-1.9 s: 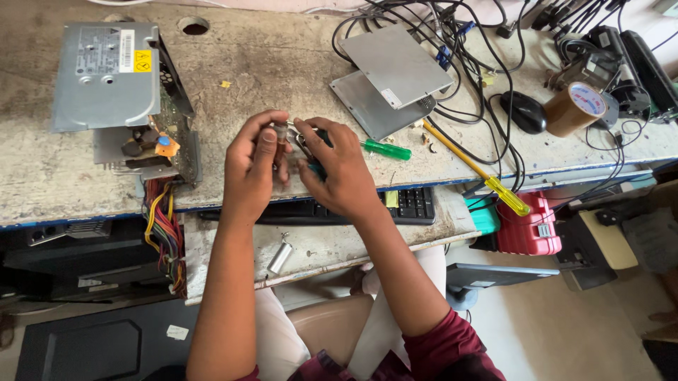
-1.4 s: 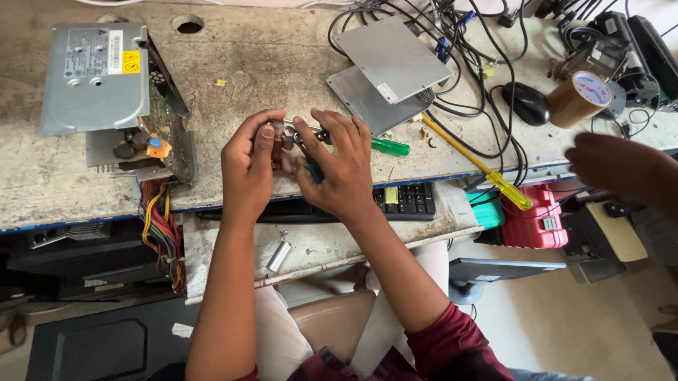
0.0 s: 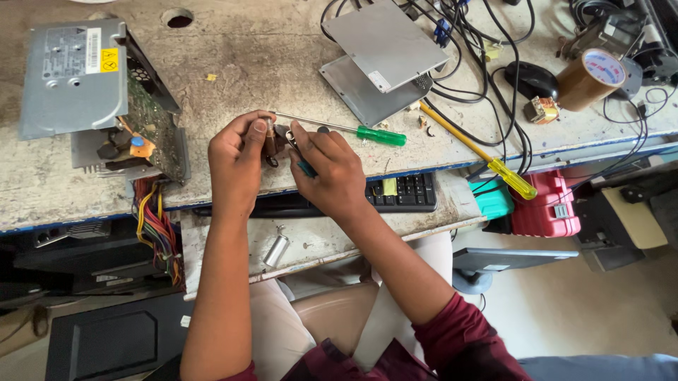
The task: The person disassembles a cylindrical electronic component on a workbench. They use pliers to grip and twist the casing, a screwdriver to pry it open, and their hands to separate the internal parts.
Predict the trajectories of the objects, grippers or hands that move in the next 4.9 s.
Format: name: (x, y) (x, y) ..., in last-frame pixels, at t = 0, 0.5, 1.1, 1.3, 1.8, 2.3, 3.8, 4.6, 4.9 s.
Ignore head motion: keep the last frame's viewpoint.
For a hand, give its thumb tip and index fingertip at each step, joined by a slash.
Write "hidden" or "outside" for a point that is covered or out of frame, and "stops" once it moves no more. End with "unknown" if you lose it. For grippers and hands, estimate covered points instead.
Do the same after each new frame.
brown and gray rolled capacitor core: (270, 139) (267, 128) (274, 124) (273, 125) (269, 127) (266, 121) (282, 125) (300, 141) (314, 156)
teal-handled pliers: (302, 155) (301, 150) (303, 148) (301, 147) (298, 151) (277, 163) (329, 110) stops
left hand: (264, 119)/(275, 117) (264, 126)/(271, 102) (276, 135)/(276, 112) (279, 137)/(276, 112) (278, 134)/(277, 111) (270, 124)/(268, 106) (273, 136)/(274, 115) (210, 113)/(265, 93) (206, 113)/(263, 93)
right hand: (295, 155)/(290, 121) (298, 154)/(291, 119) (299, 152)/(296, 115) (299, 153)/(293, 116) (297, 161)/(289, 121) (287, 176)/(272, 149) (304, 148)/(306, 126) (320, 129)/(319, 111) (337, 121)/(327, 100)

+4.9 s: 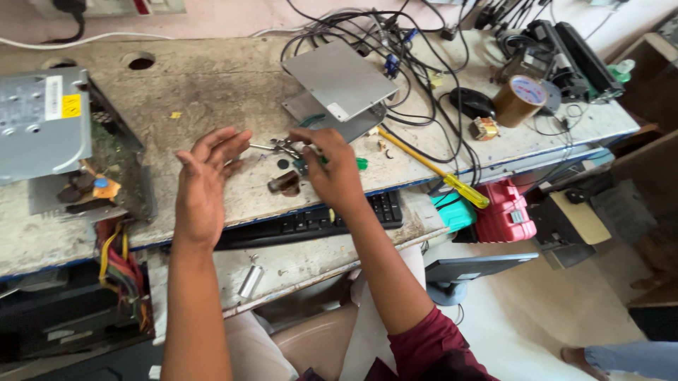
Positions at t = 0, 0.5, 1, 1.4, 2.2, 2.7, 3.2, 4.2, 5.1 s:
brown and gray rolled capacitor core: (283, 183) (283, 183) (283, 183) (283, 183) (292, 166) (294, 153) (283, 160) (273, 167) (225, 141)
silver cylindrical casing: (250, 280) (250, 280) (250, 280) (239, 267) (249, 169) (260, 171) (263, 168) (255, 170) (220, 156)
left hand: (178, 152)/(231, 129) (178, 152)/(232, 130) (180, 156)/(230, 137) (264, 269)/(243, 259) (259, 177)/(243, 156) (273, 186)/(258, 166) (278, 188)/(259, 165) (273, 183)/(256, 160) (231, 157)/(228, 149)
right hand: (304, 150)/(292, 132) (310, 165)/(289, 149) (316, 167)/(292, 149) (314, 164)/(300, 152) (313, 159)/(304, 150) (322, 152)/(323, 145) (314, 158)/(317, 152) (293, 170)/(291, 161) (309, 145)/(305, 142)

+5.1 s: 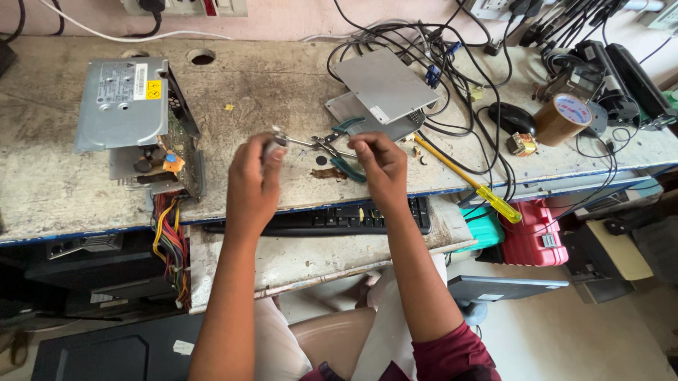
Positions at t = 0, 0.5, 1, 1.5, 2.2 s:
brown and gray rolled capacitor core: (279, 133) (254, 130) (284, 139) (300, 157) (295, 151)
silver cylindrical casing: (273, 146) (252, 140) (276, 150) (290, 160) (286, 153)
green-handled screwdriver: (344, 155) (361, 154) (364, 133) (361, 139) (361, 139)
left hand: (283, 148)/(279, 141) (253, 137)/(258, 138) (288, 154)/(274, 148) (295, 169)/(286, 152) (294, 163)/(284, 137)
right hand: (353, 145)/(349, 142) (364, 158)/(360, 145) (379, 141)/(381, 135) (374, 174)/(364, 167) (314, 211)/(331, 164)

